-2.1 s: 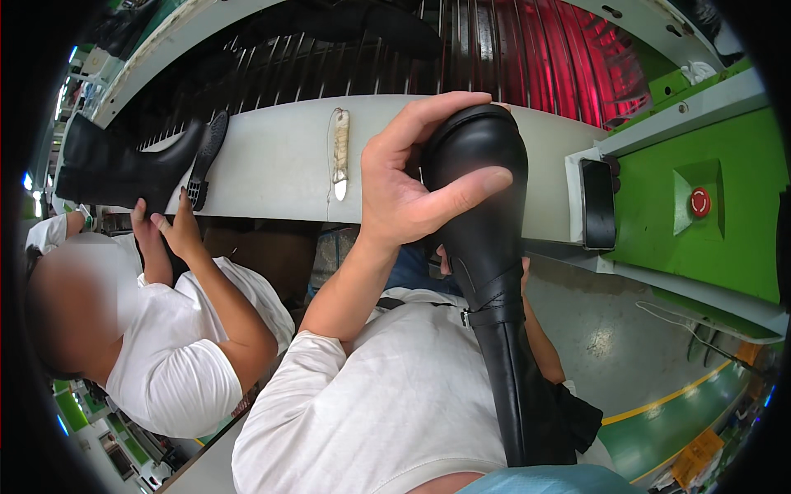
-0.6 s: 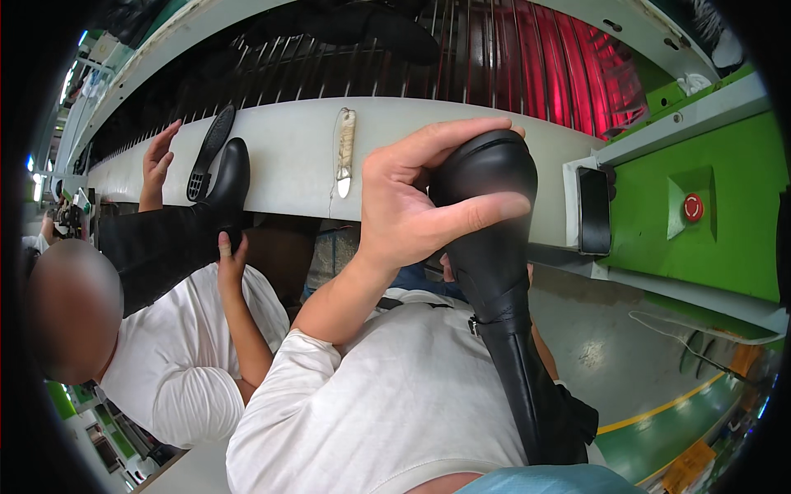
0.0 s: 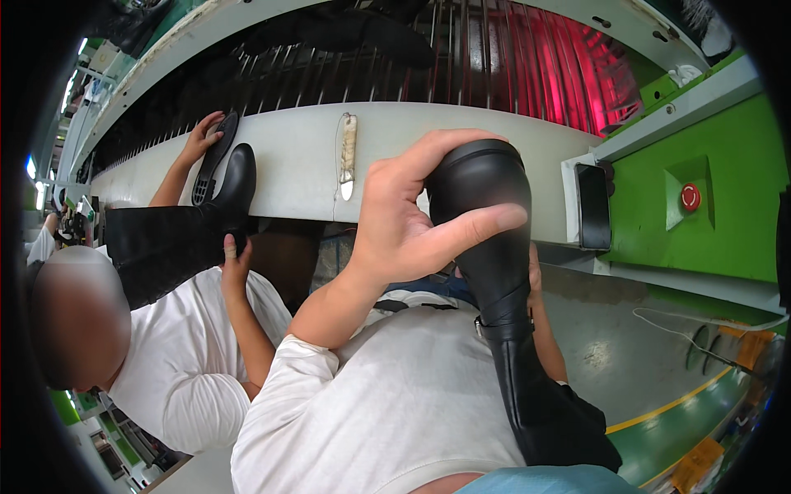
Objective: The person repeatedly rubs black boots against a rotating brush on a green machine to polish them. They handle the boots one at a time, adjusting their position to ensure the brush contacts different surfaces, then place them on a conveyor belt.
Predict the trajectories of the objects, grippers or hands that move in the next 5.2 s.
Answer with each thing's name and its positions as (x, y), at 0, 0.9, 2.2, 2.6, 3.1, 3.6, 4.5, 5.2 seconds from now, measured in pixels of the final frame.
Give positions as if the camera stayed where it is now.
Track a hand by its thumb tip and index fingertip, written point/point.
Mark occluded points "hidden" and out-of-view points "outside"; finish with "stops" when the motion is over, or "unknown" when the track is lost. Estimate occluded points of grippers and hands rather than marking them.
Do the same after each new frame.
black buckled tall boot: (507, 303) (518, 296) (520, 149) (465, 177) (459, 189) (462, 182) (477, 164) (486, 142)
left hand: (509, 218)/(497, 147) (446, 264)/(446, 188) (425, 289)/(430, 235) (439, 264)/(428, 224) (449, 261)/(443, 219) (447, 246)/(442, 214) (470, 249)/(445, 227) (474, 269)/(459, 232)
right hand: (531, 266)/(474, 227) (550, 239)/(556, 220) (570, 201)/(570, 199) (499, 237)/(495, 183) (468, 253)/(461, 243) (474, 241)/(477, 200) (492, 237)/(497, 214) (527, 162)/(530, 131)

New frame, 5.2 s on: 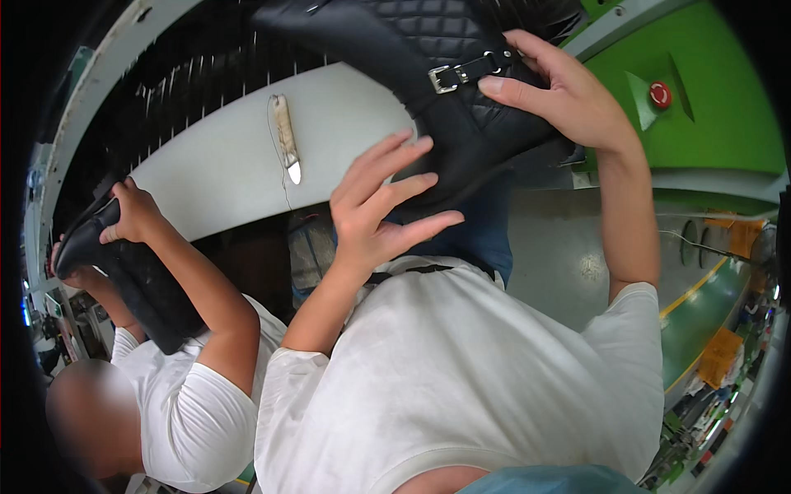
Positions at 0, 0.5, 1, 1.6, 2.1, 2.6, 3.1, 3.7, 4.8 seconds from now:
black buckled tall boot: (433, 74) (373, 83) (369, 72) (380, 71) (396, 81) (451, 111) (469, 116) (372, 48) (419, 117)
left hand: (456, 211)/(430, 175) (470, 83)/(430, 5) (457, 49)/(412, 2) (449, 55)/(403, 7) (469, 94)/(442, 22) (472, 164)/(461, 79) (487, 157)/(475, 80) outside/(392, 16) (450, 176)/(438, 123)
right hand: (484, 83)/(477, 53) (585, 20)/outside (536, 33)/(479, 17) (536, 28)/(503, 57) (538, 54)/(492, 43) (565, 88)/(526, 72) (567, 86)/(539, 73) (419, 161)/(443, 70) (480, 168)/(479, 144)

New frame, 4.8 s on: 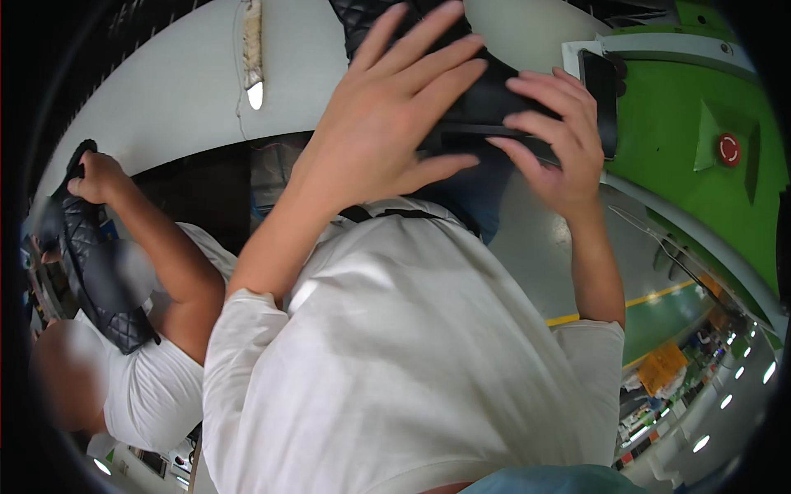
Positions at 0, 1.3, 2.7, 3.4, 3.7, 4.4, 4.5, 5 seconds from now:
black buckled tall boot: (439, 56) (408, 31) (451, 60) (455, 43) (468, 31) (648, 72) (717, 59) hidden
left hand: (461, 144)/(464, 71) (497, 133)/(513, 65) (423, 140)/(400, 90) (429, 138)/(387, 102) (433, 135)/(376, 112) (279, 102)/(229, 78) (282, 69)/(254, 52) (379, 63)/(366, 57)
right hand: (500, 139)/(511, 116) (538, 137)/(556, 76) (454, 143)/(473, 131) (464, 149)/(502, 90) (529, 98)/(557, 36) (585, 178)/(605, 113) (655, 171)/(654, 94) unknown

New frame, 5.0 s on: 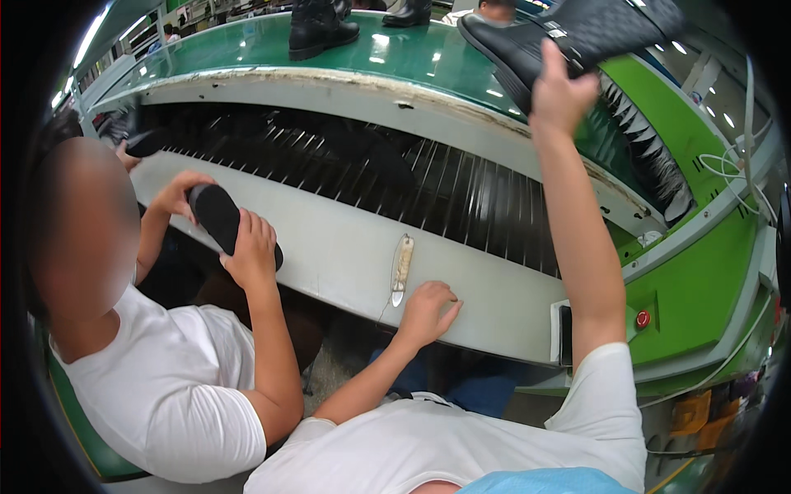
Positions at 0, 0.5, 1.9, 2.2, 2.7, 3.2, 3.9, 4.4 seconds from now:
black buckled tall boot: (575, 31) (480, 27) (470, 77) stops
black rubber sole: hidden hidden (599, 136) (601, 140) (605, 148) (610, 152) hidden hidden
black quilted boot upper: hidden hidden hidden (570, 247) (578, 246) (489, 201) (474, 208) (474, 208)
left hand: (458, 305)/(453, 299) (453, 303)/(449, 301) (501, 299)/(493, 296) (554, 260)/(540, 254) (573, 234)/(563, 232) (477, 173)/(472, 165) (536, 268)/(535, 265) (534, 270)/(538, 268)
right hand: (546, 39)/(565, 46) (447, 66)/(471, 65) (619, 161)/(626, 158) (617, 167)/(628, 162) (618, 169)/(627, 164) (618, 170)/(624, 167) (648, 147)/(662, 155) (689, 178)/(696, 184)

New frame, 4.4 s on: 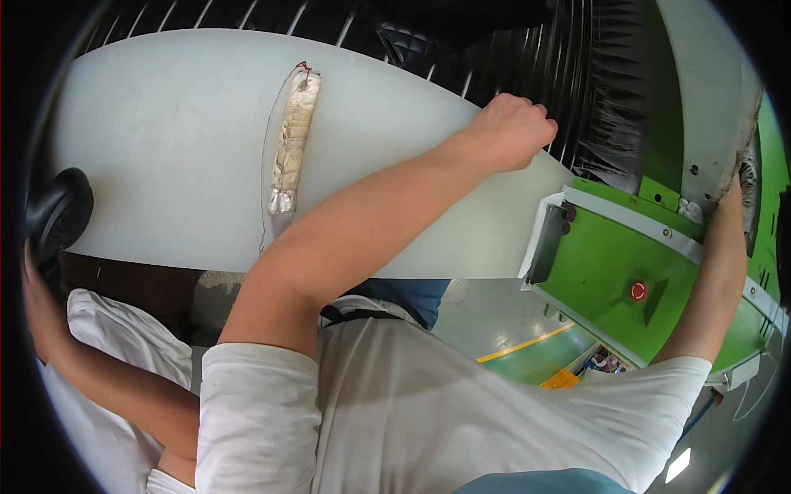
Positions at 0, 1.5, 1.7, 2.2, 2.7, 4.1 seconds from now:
black rubber sole: hidden (584, 264) (533, 243) (497, 216) stops
left hand: (524, 136)/(531, 133) (652, 205)/(629, 196) (620, 193)/(597, 182) (544, 79)/(544, 64) (551, 54)/(556, 38) outside
right hand: (721, 140)/(721, 149) (678, 226)/(675, 216) (621, 189)/(617, 184) (601, 325)/(623, 362) (595, 286)/(612, 329) (606, 309)/(624, 328)

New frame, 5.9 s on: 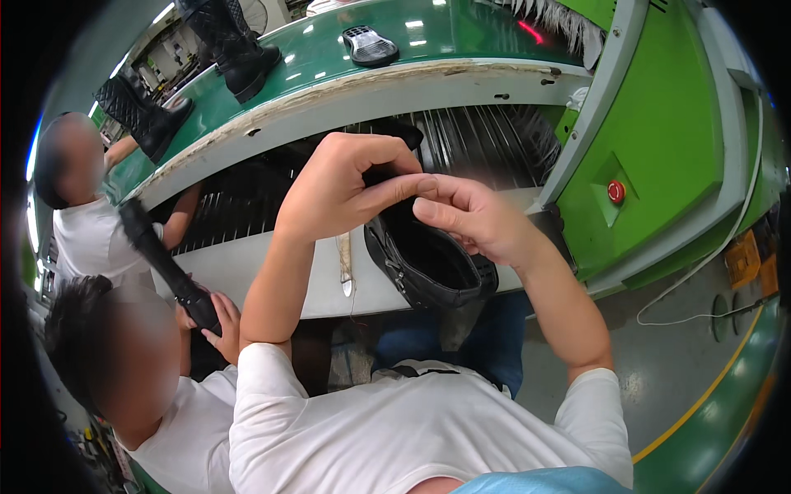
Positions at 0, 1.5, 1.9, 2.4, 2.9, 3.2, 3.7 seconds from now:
black buckled boot upper: (420, 247) (431, 260) (441, 265) (459, 267) (513, 260) (576, 271) (578, 268)
left hand: (420, 182)/(410, 174) (396, 211)/(405, 203) (398, 211)/(399, 196) (379, 231)/(416, 238) (472, 208)/(479, 219) (533, 208)/(532, 212) (451, 178)/(445, 177)
right hand: (413, 204)/(417, 218) (449, 231)/(435, 235) (462, 243)/(449, 242) (459, 260)/(447, 256) (467, 329)/(482, 292) (513, 291)/(536, 272) (516, 285)/(532, 274)

